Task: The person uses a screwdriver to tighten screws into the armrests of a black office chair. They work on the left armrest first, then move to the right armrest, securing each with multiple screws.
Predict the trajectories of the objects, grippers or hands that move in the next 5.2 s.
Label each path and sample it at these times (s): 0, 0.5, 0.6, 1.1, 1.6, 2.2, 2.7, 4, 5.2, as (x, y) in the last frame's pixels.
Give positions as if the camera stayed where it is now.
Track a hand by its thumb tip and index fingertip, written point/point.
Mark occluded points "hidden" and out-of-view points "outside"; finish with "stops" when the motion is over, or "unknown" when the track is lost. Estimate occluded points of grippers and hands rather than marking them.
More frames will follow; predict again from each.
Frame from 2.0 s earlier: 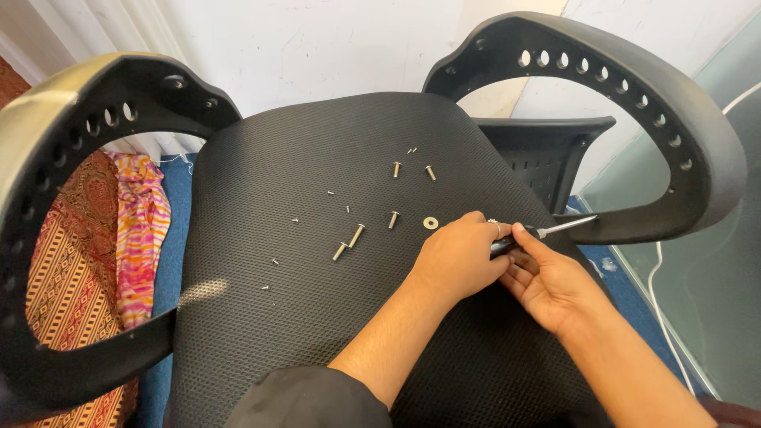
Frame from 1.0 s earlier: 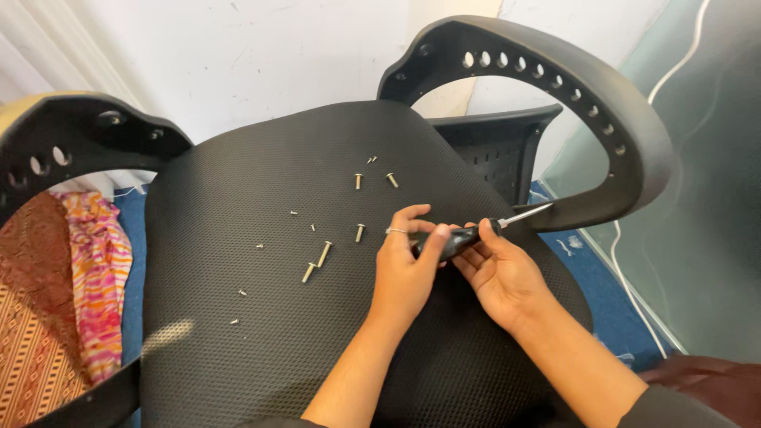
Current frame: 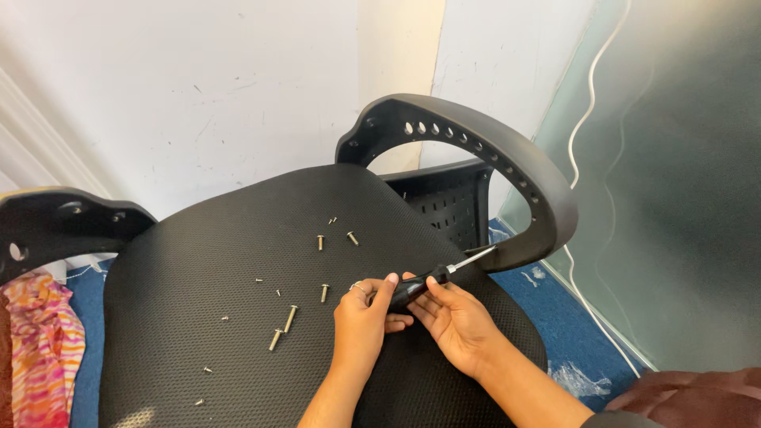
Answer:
left hand: (392, 277)/(399, 288) (401, 292)/(397, 275) (388, 283)/(388, 273) (397, 293)/(386, 281) (388, 284)/(391, 297) (381, 281)/(387, 286) (400, 304)/(391, 281) (401, 298)/(392, 276) (397, 281)/(394, 277)
right hand: (433, 277)/(419, 279) (423, 271)/(412, 290) (421, 276)/(413, 290) (419, 267)/(409, 288) (423, 277)/(412, 281) (424, 278)/(411, 283) (415, 276)/(407, 287) (422, 264)/(416, 282) (447, 267)/(425, 277)

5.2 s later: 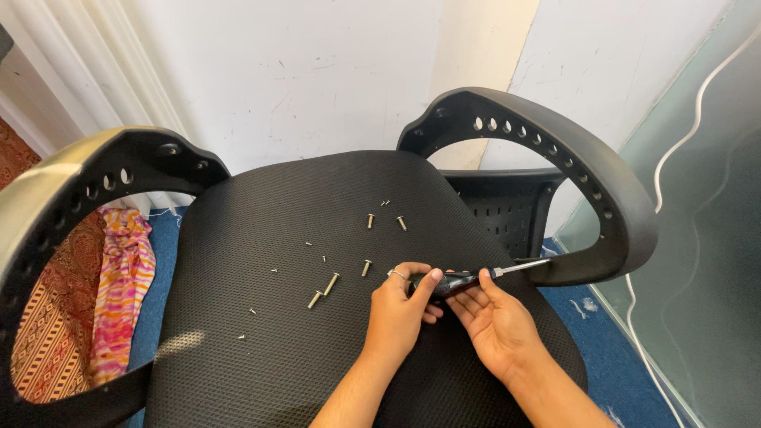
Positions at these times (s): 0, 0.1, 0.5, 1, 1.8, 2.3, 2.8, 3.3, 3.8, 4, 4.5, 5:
left hand: (437, 274)/(433, 271) (438, 275)/(441, 282) (447, 291)/(437, 263) (440, 278)/(435, 263) (447, 284)/(443, 254) (438, 280)/(437, 256) (441, 274)/(440, 267) (438, 270)/(435, 266) (437, 277)/(434, 252) (436, 269)/(438, 267) (440, 271)/(435, 258) (446, 282)/(441, 256)
right hand: (488, 270)/(464, 277) (488, 270)/(462, 277) (480, 260)/(467, 273) (493, 258)/(472, 267) (488, 260)/(471, 267) (488, 258)/(465, 268) (490, 262)/(472, 266) stops

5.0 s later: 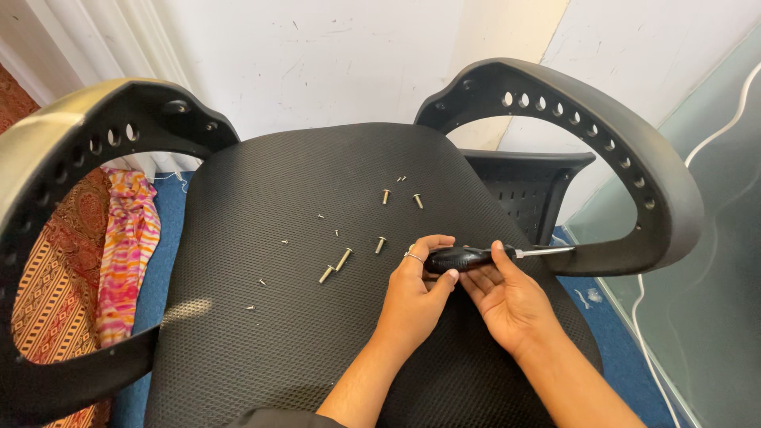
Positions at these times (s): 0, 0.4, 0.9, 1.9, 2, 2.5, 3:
black-handled screwdriver: (491, 256) (493, 259) (498, 253) (521, 244) (521, 241) (528, 223) (532, 230)
left hand: (457, 268)/(453, 240) (461, 266)/(451, 248) (448, 273)/(446, 248) (462, 265)/(458, 233) (458, 257)/(451, 226) (470, 236)/(456, 200) (470, 217)/(452, 204)
right hand: (500, 244)/(487, 252) (509, 245)/(485, 253) (500, 247)/(487, 255) (530, 238)/(514, 244) (534, 232)/(513, 239) (547, 219)/(518, 225) (540, 232)/(525, 235)

